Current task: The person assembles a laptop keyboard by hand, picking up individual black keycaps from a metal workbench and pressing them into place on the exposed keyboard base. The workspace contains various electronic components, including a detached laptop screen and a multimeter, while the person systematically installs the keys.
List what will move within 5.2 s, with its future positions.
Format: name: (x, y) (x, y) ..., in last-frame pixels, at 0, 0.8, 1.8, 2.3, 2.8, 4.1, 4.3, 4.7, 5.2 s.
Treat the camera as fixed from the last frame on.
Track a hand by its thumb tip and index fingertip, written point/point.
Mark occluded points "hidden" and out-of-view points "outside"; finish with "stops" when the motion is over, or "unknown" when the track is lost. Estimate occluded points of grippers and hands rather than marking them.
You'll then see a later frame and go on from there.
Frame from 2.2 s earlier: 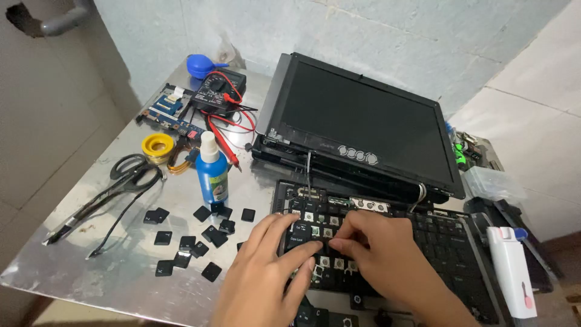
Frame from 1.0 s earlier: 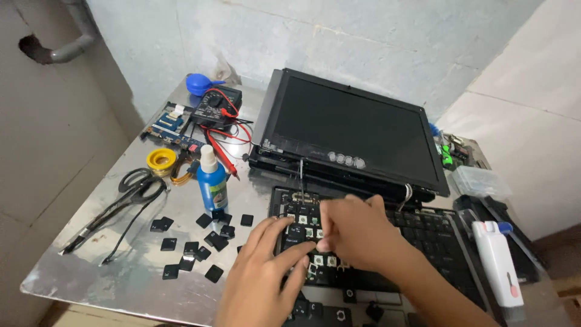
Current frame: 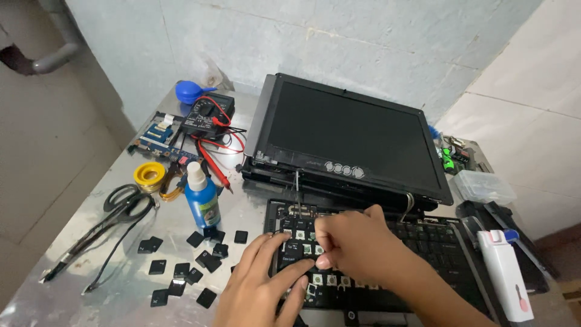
left hand: (302, 278)/(312, 261) (303, 278)/(312, 261) (302, 266)/(301, 242) (297, 219)/(293, 206) (300, 218)/(289, 217) (321, 257)/(309, 216) stops
right hand: (321, 261)/(330, 255) (321, 259)/(327, 258) (328, 255)/(334, 254) (321, 264)/(323, 263) (329, 268)/(329, 263) (351, 268)/(327, 266) (347, 267)/(328, 265) stops

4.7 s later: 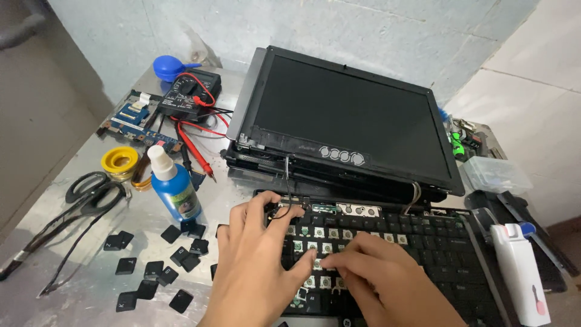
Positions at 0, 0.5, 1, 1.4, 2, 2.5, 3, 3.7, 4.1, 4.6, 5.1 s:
left hand: (311, 253)/(300, 213) (312, 252)/(300, 214) (292, 229)/(279, 202) (279, 223)/(268, 211) (278, 213)/(271, 210) (284, 216)/(278, 199) (295, 242)/(288, 200) (296, 241)/(290, 206) (295, 241)/(291, 211) (295, 238)/(290, 215) (291, 237)/(288, 217)
right hand: (344, 269)/(320, 262) (340, 269)/(320, 264) (345, 261)/(325, 266) (346, 255)/(333, 230) (338, 247)/(331, 245) (332, 256)/(324, 256) (324, 258)/(319, 256) (322, 259)/(321, 251) (324, 256)/(321, 246) (327, 255)/(328, 247) (322, 259)/(329, 258)

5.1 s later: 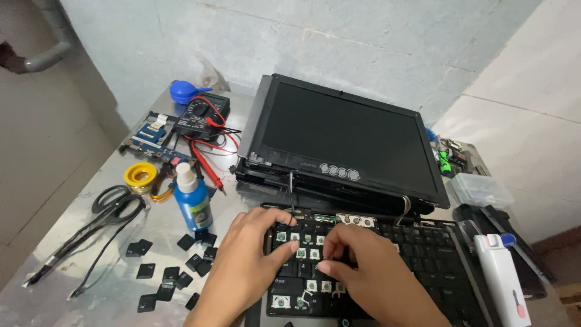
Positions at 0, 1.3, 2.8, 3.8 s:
left hand: (295, 244)/(292, 226) (292, 245)/(288, 222) (292, 248)/(297, 232) (290, 247)/(303, 247)

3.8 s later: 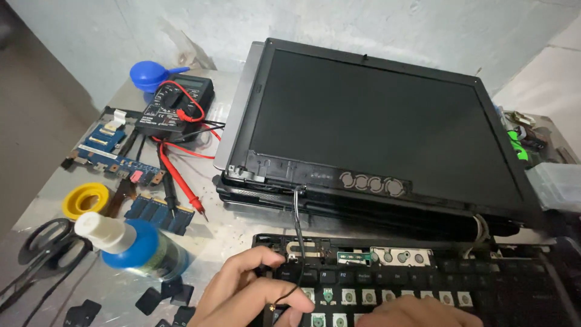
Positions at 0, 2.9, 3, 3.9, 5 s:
left hand: (293, 307)/(312, 308) outside/(316, 309) outside/(314, 310) outside/(309, 311) outside

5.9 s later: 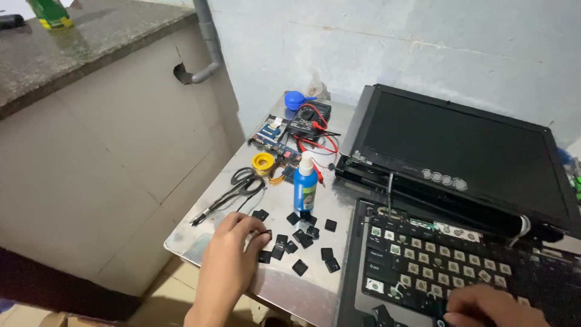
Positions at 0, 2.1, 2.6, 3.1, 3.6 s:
black square keycap: (332, 265) (332, 265) (332, 265) (332, 265) (338, 252)

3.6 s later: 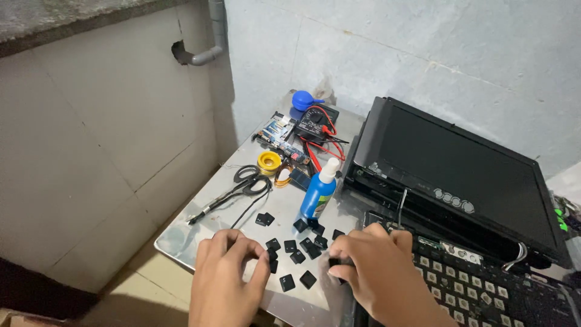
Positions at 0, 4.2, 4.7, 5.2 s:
black square keycap: (287, 282) (287, 282) (287, 281) (309, 317)
left hand: (265, 257)/(263, 259) (271, 252)/(265, 250) (273, 283)/(269, 266) outside/(291, 302)
right hand: (333, 269)/(334, 260) outside outside/(390, 317) outside

